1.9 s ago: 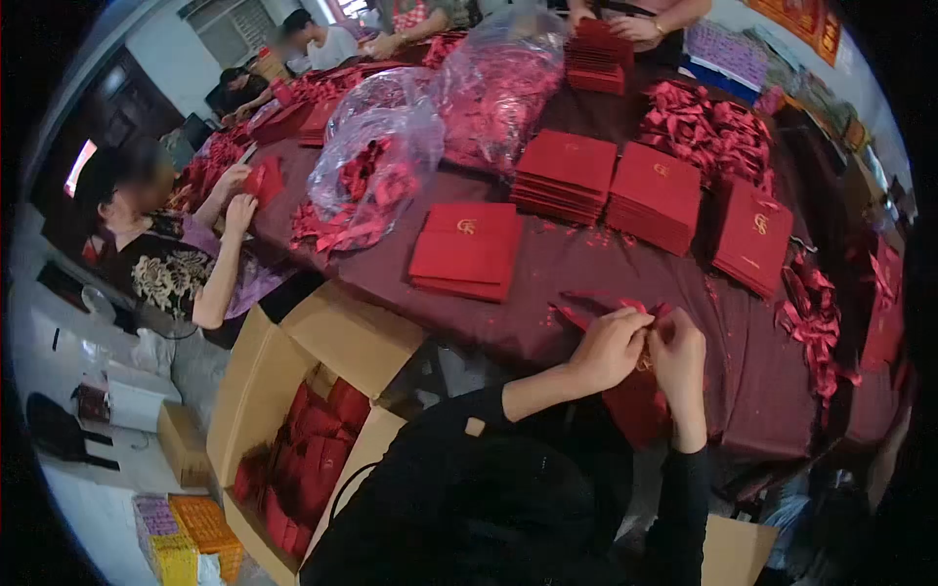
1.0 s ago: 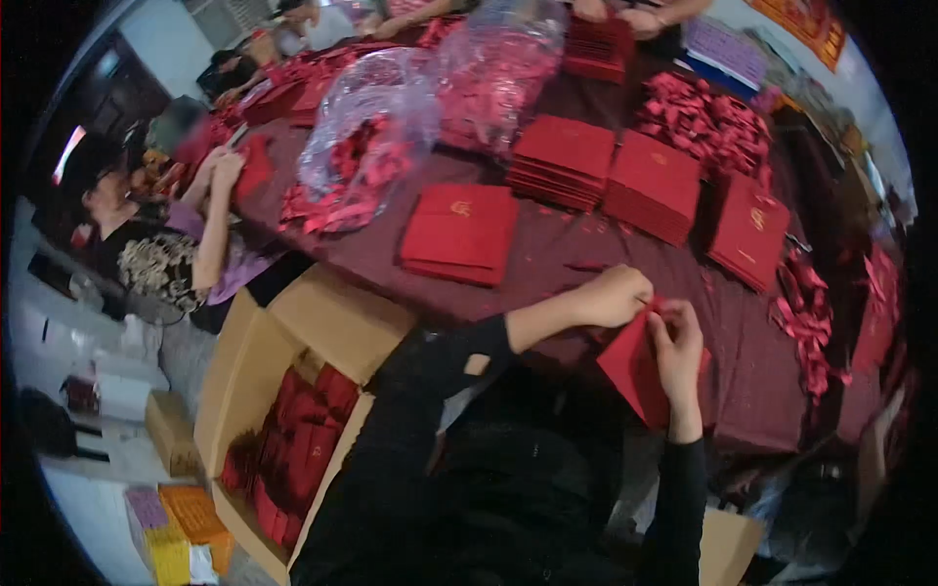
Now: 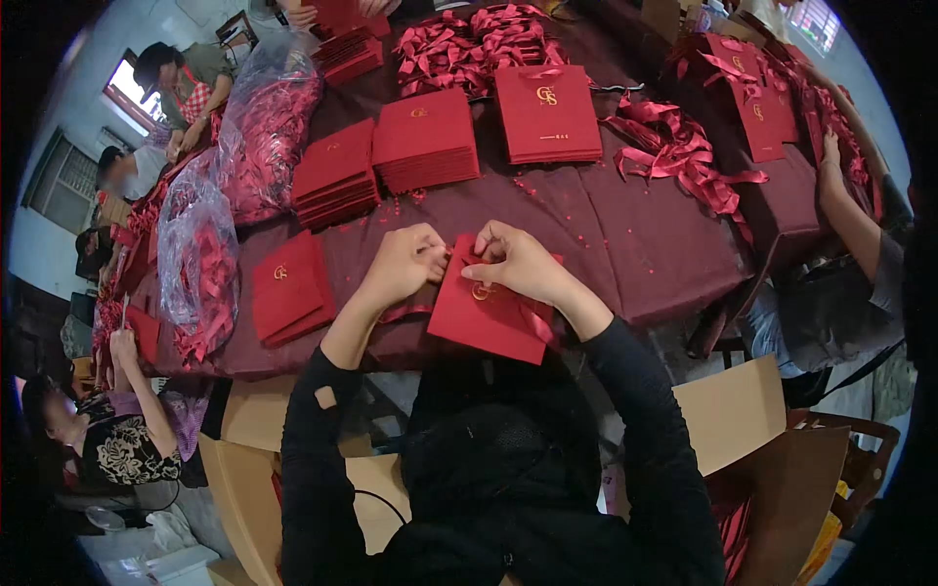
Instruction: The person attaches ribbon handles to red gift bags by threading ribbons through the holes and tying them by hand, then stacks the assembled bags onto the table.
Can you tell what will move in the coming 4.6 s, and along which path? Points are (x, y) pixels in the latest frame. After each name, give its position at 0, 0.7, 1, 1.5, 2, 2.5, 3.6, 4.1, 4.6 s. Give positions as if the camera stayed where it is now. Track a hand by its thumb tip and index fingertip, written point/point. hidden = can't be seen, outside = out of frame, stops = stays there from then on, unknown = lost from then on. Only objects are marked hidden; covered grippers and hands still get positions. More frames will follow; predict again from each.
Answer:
red gift bag with gold logo: (491, 306) (490, 305) (491, 304) (488, 303) (505, 298) (502, 302) (505, 299) (511, 300) (524, 298)
red satin ribbon: (525, 305) (449, 248) (453, 248) (508, 293) (528, 324) (492, 272) (496, 271) (503, 274) (462, 296)
left hand: (436, 246)/(439, 250) (390, 222)/(391, 226) (397, 225)/(400, 222) (460, 321)/(432, 284) (455, 313)/(441, 293) (445, 312)/(444, 295) (445, 313)/(441, 296) (447, 315)/(457, 305) (405, 290)/(405, 288)
right hand: (470, 274)/(481, 254) (465, 275)/(479, 259) (464, 275)/(479, 257) (496, 272)/(500, 247) (557, 382)/(540, 390) (466, 293)/(466, 284) (460, 305)/(470, 302) (468, 315)/(475, 309) (462, 355)/(484, 306)

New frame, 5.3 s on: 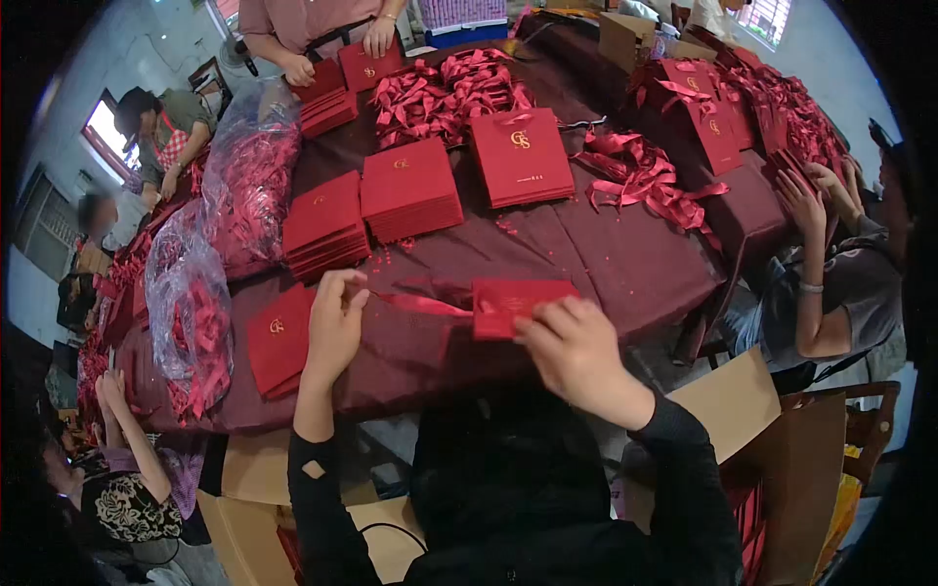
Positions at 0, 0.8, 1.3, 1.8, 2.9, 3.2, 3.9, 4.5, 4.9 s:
red gift bag with gold logo: (522, 308) (597, 86) (522, 138) (520, 153) (543, 264) (540, 271) (532, 283) (563, 107) (515, 159)
stack of red gift bags with ribbon handles: (522, 160) (522, 160) (522, 161) (520, 162) (536, 241) (535, 234) (527, 254) (550, 108) (515, 166)
red satin ribbon: (432, 305) (596, 54) (519, 114) (511, 118) (507, 240) (485, 253) (475, 291) (592, 75) (518, 125)
left hand: (362, 291)/(361, 279) (481, 167)/(474, 155) (494, 171)/(478, 155) (488, 160)/(471, 151) (517, 270)/(473, 187) (515, 285)/(477, 221) (505, 282)/(498, 239) (369, 211)/(334, 178) (314, 337)/(305, 319)
right hand: (534, 341)/(528, 322) (594, 80)/(607, 85) (513, 150)/(511, 141) (545, 138)/(555, 128) (556, 229)/(519, 199) (591, 253)/(597, 142) (549, 271)/(556, 230) (575, 121)/(558, 122) (524, 152)/(522, 157)

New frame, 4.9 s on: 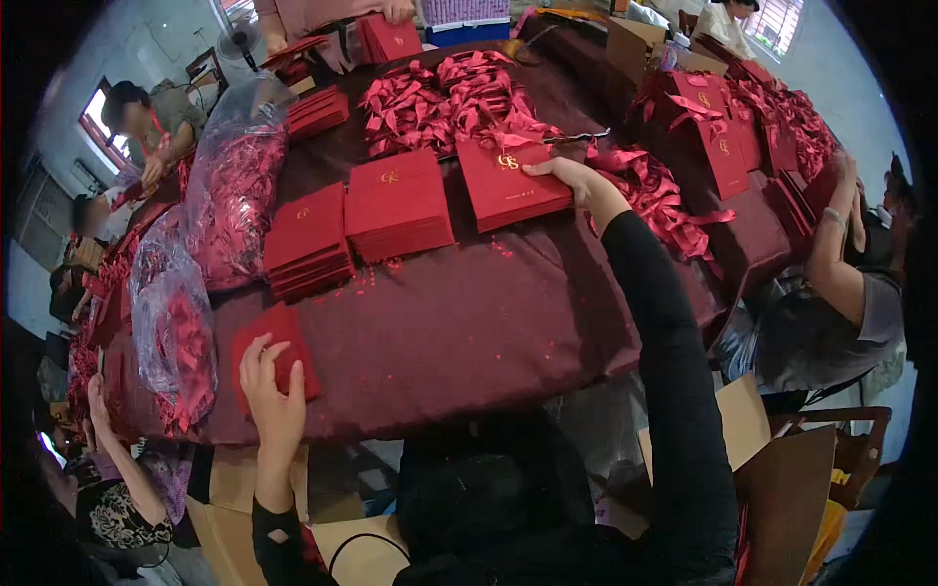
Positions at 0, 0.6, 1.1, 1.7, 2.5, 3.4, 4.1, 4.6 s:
red gift bag with gold logo: (273, 356) (278, 360) (473, 360) (477, 354) (467, 386) (467, 374) (471, 378) (476, 381)
red satin ribbon: hidden hidden (603, 189) (668, 124) (505, 378) (476, 340) (512, 388) (519, 396)
left hand: (295, 368)/(284, 348) (303, 409)/(273, 354) (510, 414)/(490, 351) (486, 320)/(476, 292) (407, 401)/(417, 390) (443, 342)/(443, 320) (453, 346)/(448, 321) (452, 342)/(448, 319)
right hand: (522, 168)/(519, 172) (540, 157)/(568, 139) (605, 218)/(590, 212) (688, 96)/(684, 93) (461, 337)/(458, 339) (465, 338)/(474, 335) stops

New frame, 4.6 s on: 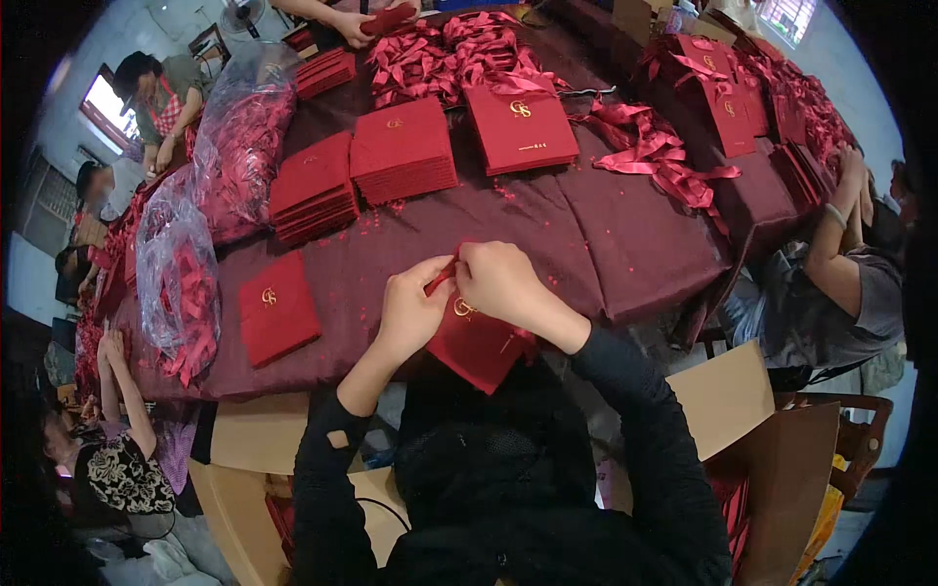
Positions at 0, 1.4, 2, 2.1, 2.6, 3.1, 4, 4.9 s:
red gift bag with gold logo: (478, 321) (485, 317) (487, 307) (486, 305) (485, 305) (484, 305) (484, 286) (460, 265)
red satin ribbon: (520, 334) (429, 255) (503, 310) (508, 317) (488, 285) (483, 290) (474, 272) (416, 246)
left hand: (453, 276)/(450, 253) (375, 234)/(362, 210) (448, 318)/(421, 294) (444, 317)/(420, 300) (433, 318)/(432, 302) (437, 322)/(435, 305) (426, 309)/(428, 310) (292, 272)/(277, 245)
right hand: (462, 267)/(472, 268) (462, 293)/(485, 294) (547, 375)/(546, 377) (558, 398)/(555, 399) (449, 309)/(455, 308) (448, 319)/(453, 315) (447, 342)/(468, 293) (497, 290)/(517, 259)

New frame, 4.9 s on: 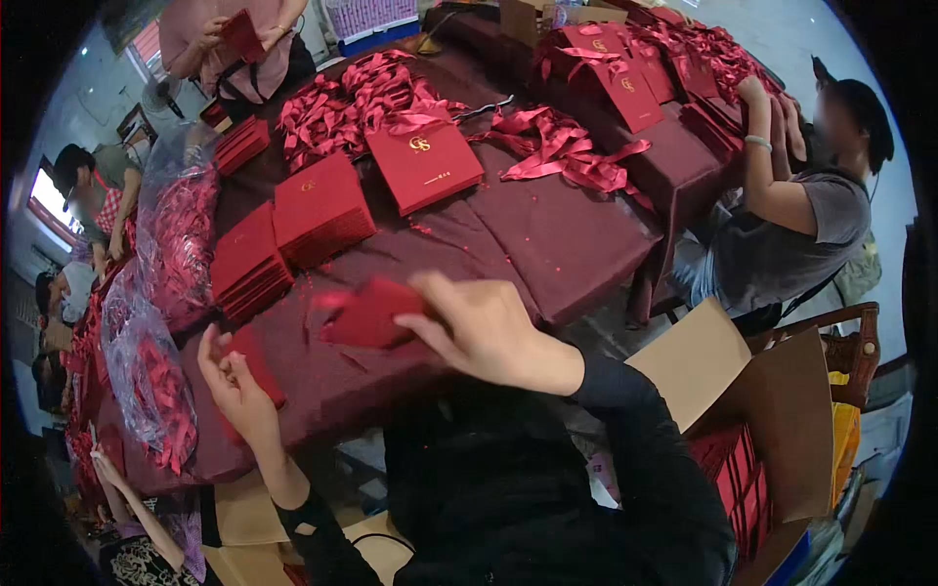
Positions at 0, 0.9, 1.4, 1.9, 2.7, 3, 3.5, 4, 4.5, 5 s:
red gift bag with gold logo: (375, 312) (435, 321) (427, 335) (435, 336) (439, 329) (440, 327) (436, 327) (428, 316) stops
red satin ribbon: (331, 305) (336, 308) (332, 312) (343, 310) (367, 366) (367, 366) (367, 366) (340, 309) (353, 303) (345, 311)
red satin ribbon: hidden (534, 188) (480, 261) (477, 261) (485, 268) (378, 307) (414, 281) (469, 282) (416, 292) (416, 294)
left hand: (241, 349)/(223, 326) (415, 317)/(380, 294) (400, 314)/(388, 295) (403, 316)/(387, 293) (386, 306)/(399, 308) (306, 301)/(314, 304) (395, 370)/(377, 350) (392, 352)/(368, 327) (397, 349)/(372, 322) (391, 349)/(385, 329)
right hand: (414, 327)/(425, 294) (439, 221)/(442, 213) (403, 302)/(407, 298) (403, 296)/(406, 293) (399, 309)/(408, 298) (399, 309)/(410, 298) (400, 312)/(407, 303) (533, 287)/(532, 271) (435, 311)/(428, 306) (403, 332)/(411, 327)

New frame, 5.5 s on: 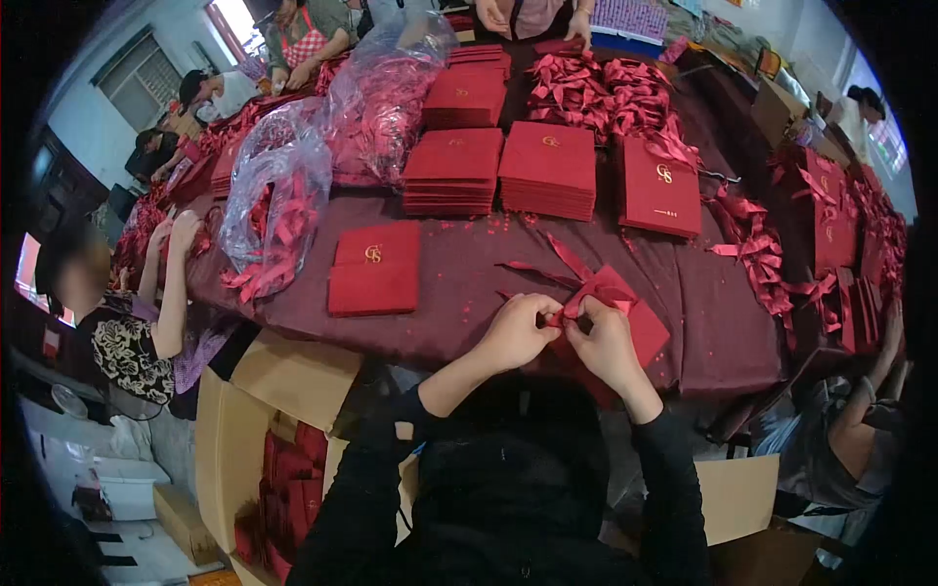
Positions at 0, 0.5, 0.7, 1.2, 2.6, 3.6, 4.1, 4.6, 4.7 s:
red gift bag with gold logo: (610, 328) (606, 321) (604, 325) (599, 328) (595, 330) (585, 326) (592, 336) (618, 356) (618, 356)
red satin ribbon: (535, 272) (535, 272) (535, 272) (535, 272) (535, 272) (535, 272) (528, 336) (565, 372) (575, 373)
red satin ribbon: (601, 296) (604, 302) (598, 306) (595, 307) (590, 312) (584, 311) (512, 306) (531, 321) (537, 322)
left hand: (553, 332)/(558, 313) (558, 324)/(568, 317) (554, 327)/(561, 319) (542, 322)/(545, 316) (538, 320)/(540, 311) (528, 320)/(530, 314) (466, 280)/(468, 280) (482, 297)/(483, 293) (485, 295)/(486, 290)
right hand: (569, 321)/(577, 319) (572, 330)/(591, 328) (569, 334)/(589, 331) (562, 336)/(584, 336) (536, 372)/(565, 325) (571, 381)/(566, 345) (593, 387)/(587, 352) (647, 401)/(638, 367) (656, 400)/(648, 368)

